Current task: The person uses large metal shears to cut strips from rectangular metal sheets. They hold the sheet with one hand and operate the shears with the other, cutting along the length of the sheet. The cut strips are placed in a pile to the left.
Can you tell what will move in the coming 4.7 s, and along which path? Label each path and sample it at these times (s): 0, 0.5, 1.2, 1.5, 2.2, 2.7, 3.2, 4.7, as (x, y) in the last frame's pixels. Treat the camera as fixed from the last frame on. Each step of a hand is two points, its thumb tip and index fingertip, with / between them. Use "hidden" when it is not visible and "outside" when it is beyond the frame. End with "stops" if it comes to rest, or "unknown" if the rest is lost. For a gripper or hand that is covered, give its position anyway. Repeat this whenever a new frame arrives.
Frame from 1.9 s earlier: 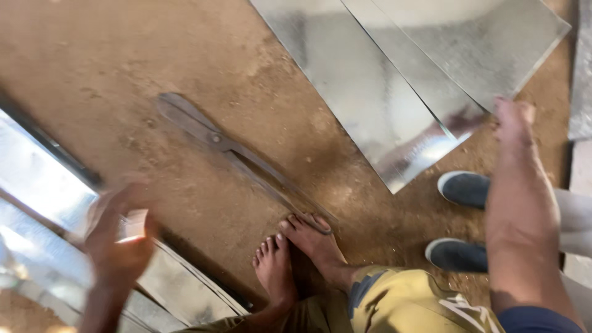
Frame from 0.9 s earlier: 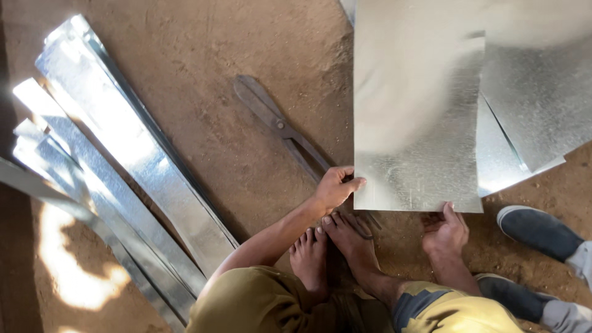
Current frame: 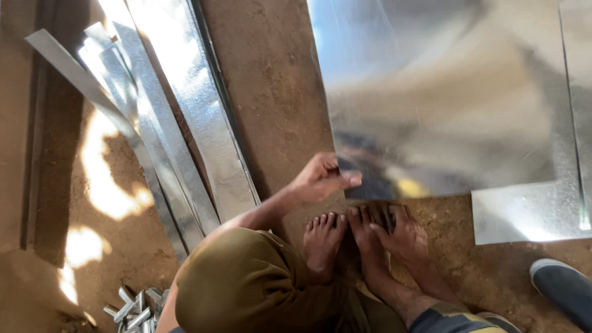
large metal shears: (387, 215) (385, 186) (388, 195) (386, 193) (386, 196) (386, 196) (388, 202) (368, 162)
rectangular metal sheet: (435, 93) (410, 77) (418, 112) (419, 115) (414, 110) (415, 123) (414, 128) (401, 99)
left hand: (354, 180)/(352, 174) (355, 131)/(356, 129) (360, 145)/(360, 128) (360, 145)/(359, 128) (359, 144)/(358, 130) (364, 175)/(363, 161) (373, 200)/(374, 193) (370, 186)/(370, 184)
right hand: (377, 225)/(395, 203) (357, 223)/(357, 213) (359, 228)/(358, 217) (359, 229)/(357, 216) (358, 230)/(356, 215) (356, 231)/(356, 215) (358, 232)/(355, 220) (401, 259)/(405, 252)

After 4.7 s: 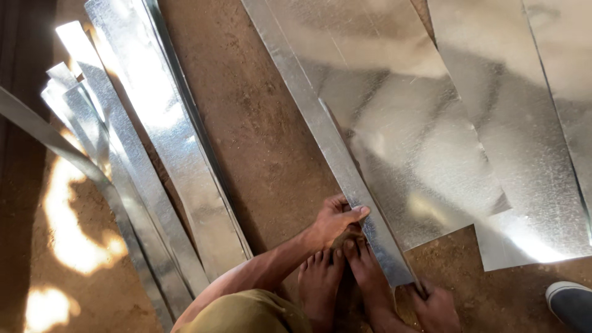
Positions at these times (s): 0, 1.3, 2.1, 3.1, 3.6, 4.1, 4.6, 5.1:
large metal shears: (361, 180) (330, 115) (316, 88) (373, 186) (366, 175) (355, 155) (347, 138) (341, 148)
rectangular metal sheet: (388, 111) (394, 109) (395, 116) (387, 166) (401, 161) (407, 168) (401, 170) (346, 180)
narrow metal strip: (347, 176) (336, 153) (332, 159) (345, 202) (352, 203) (356, 207) (350, 206) (272, 166)
left hand: (366, 206)/(365, 205) (370, 225)/(376, 223) (361, 226)/(368, 227) (337, 210)/(356, 221) (375, 220)/(378, 220) (379, 229)/(382, 228) (380, 237)/(383, 236) (294, 158)/(294, 159)
right hand: (410, 286)/(412, 277) (379, 241)/(384, 232) (360, 204)/(366, 190) (410, 281)/(411, 279) (412, 279)/(411, 270) (408, 266)/(405, 260) (398, 241)/(395, 237) (388, 239)/(401, 238)

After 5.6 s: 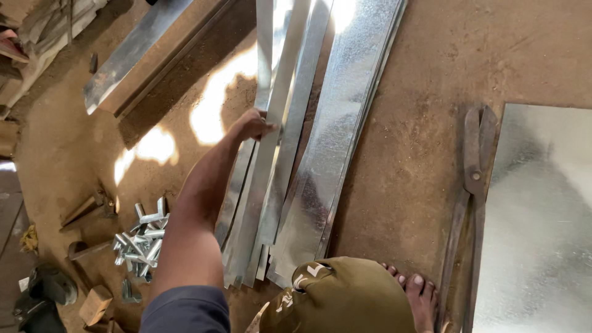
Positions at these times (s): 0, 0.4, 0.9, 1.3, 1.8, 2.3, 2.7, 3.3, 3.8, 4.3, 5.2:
large metal shears: (472, 199) (472, 199) (472, 199) (472, 199) (472, 199) (444, 255) (462, 243) (456, 314) (463, 281) (460, 282) (450, 276)
rectangular metal sheet: (546, 227) (546, 227) outside outside outside outside outside (582, 121) outside outside (586, 149)
narrow metal strip: (271, 139) (293, 121) (309, 100) stops
left hand: (278, 124)/(274, 120) (287, 136)/(277, 124) (361, 264)/(363, 255) (429, 245)/(451, 266) (409, 239)/(412, 240) (457, 202)/(460, 201) (450, 196)/(455, 191) (459, 184)/(459, 177) (450, 203)/(449, 195) (446, 204)/(438, 192) (450, 196)/(432, 183)
right hand: (403, 278)/(408, 272) (395, 285)/(395, 272) (417, 283)/(421, 286) (431, 265)/(430, 269) outside (414, 288)/(425, 288) (443, 313)/(467, 311) (406, 295)/(412, 286) (411, 299)/(415, 285) (412, 303)/(419, 283) (403, 298)/(409, 287)

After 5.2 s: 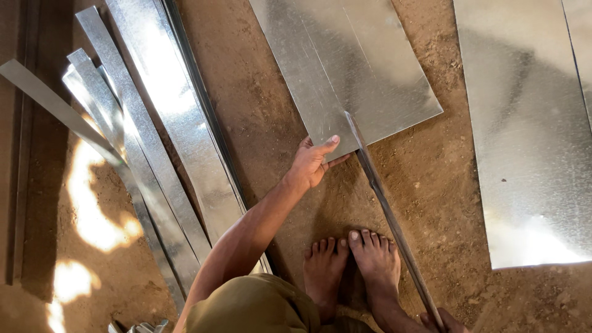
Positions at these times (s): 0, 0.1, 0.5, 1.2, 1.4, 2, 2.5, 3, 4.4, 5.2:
large metal shears: (382, 202) (382, 203) (385, 203) (392, 205) (396, 205) (394, 207) (383, 181) (366, 145) (353, 115) (394, 174)
rectangular metal sheet: (344, 65) (345, 67) (357, 82) (362, 104) (367, 106) (371, 116) (379, 121) (383, 107) (384, 101) (406, 136)
wide metal strip: hidden hidden hidden hidden hidden (352, 176) (352, 174) (346, 158) (285, 95) (363, 183)
left hand: (336, 140)/(322, 136) (335, 140)/(318, 137) (352, 176)/(350, 166) (367, 215)/(371, 217) (352, 176)/(351, 175) (364, 203)/(367, 205) (373, 222)/(349, 235) (375, 231)/(363, 237) (254, 181)/(282, 184) (369, 189)/(373, 196)
right hand: (359, 247)/(359, 234) (359, 246)/(360, 233) (379, 259)/(378, 242) (435, 304)/(434, 303) (435, 310)/(442, 313) (432, 300)/(438, 295) (426, 289)/(436, 296) (406, 265)/(408, 246) (394, 208)/(403, 203) (433, 285)/(431, 272)

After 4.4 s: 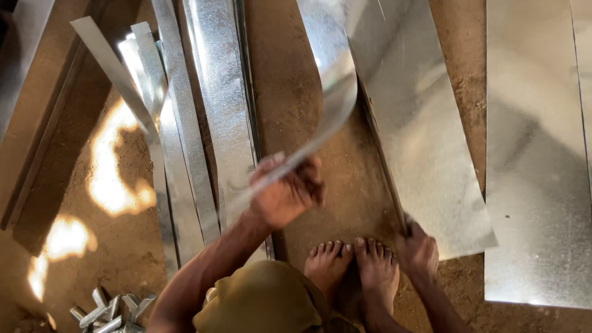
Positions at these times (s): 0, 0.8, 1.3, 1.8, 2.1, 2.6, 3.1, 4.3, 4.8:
large metal shears: (377, 134) (403, 198) (401, 192) (394, 167) (388, 139) (383, 118) (368, 158) (368, 140) (376, 161)
rectangular metal sheet: (421, 120) (423, 162) (425, 161) (428, 170) (430, 165) (432, 171) (426, 164) (426, 164) (392, 117)
wide metal strip: (338, 97) (372, 193) (370, 190) (370, 196) (367, 191) (368, 194) (269, 143) (218, 126) (228, 124)
left hand: (291, 167)/(315, 175) (381, 202)/(384, 210) (380, 213)/(385, 208) (382, 221)/(387, 218) (382, 230)/(387, 225) (383, 233)/(386, 229) (275, 112)/(271, 117) (271, 147)/(241, 130) (320, 176)/(331, 170)
right hand: (399, 227)/(407, 224) (423, 309)/(422, 297) (417, 291)/(417, 292) (412, 271)/(413, 278) (406, 250)/(407, 247) (402, 229)/(405, 225) (367, 237)/(372, 239) (322, 197)/(326, 201) unknown

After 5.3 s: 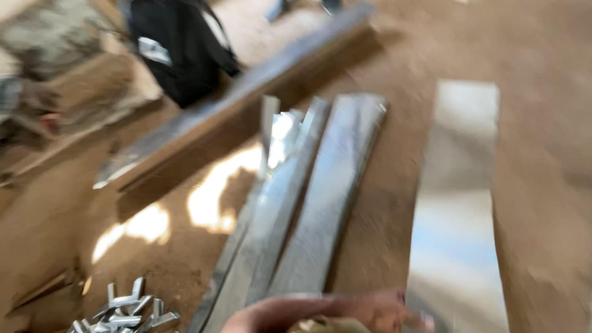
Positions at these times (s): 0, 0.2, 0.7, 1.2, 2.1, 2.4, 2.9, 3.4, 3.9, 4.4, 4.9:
large metal shears: outside outside outside outside outside outside outside outside outside outside (461, 290)
rectangular metal sheet: (458, 213) (480, 184) (459, 211) (457, 247) (454, 247) (454, 264) (453, 285) (455, 303) (457, 298) stops
left hand: (422, 313)/(434, 314) (445, 294)/(443, 287) (441, 285)/(440, 277) (434, 304)/(432, 291) (432, 300)/(424, 287) outside outside outside outside outside outside
right hand: (375, 315)/(379, 316) outside outside outside outside outside outside outside outside outside outside

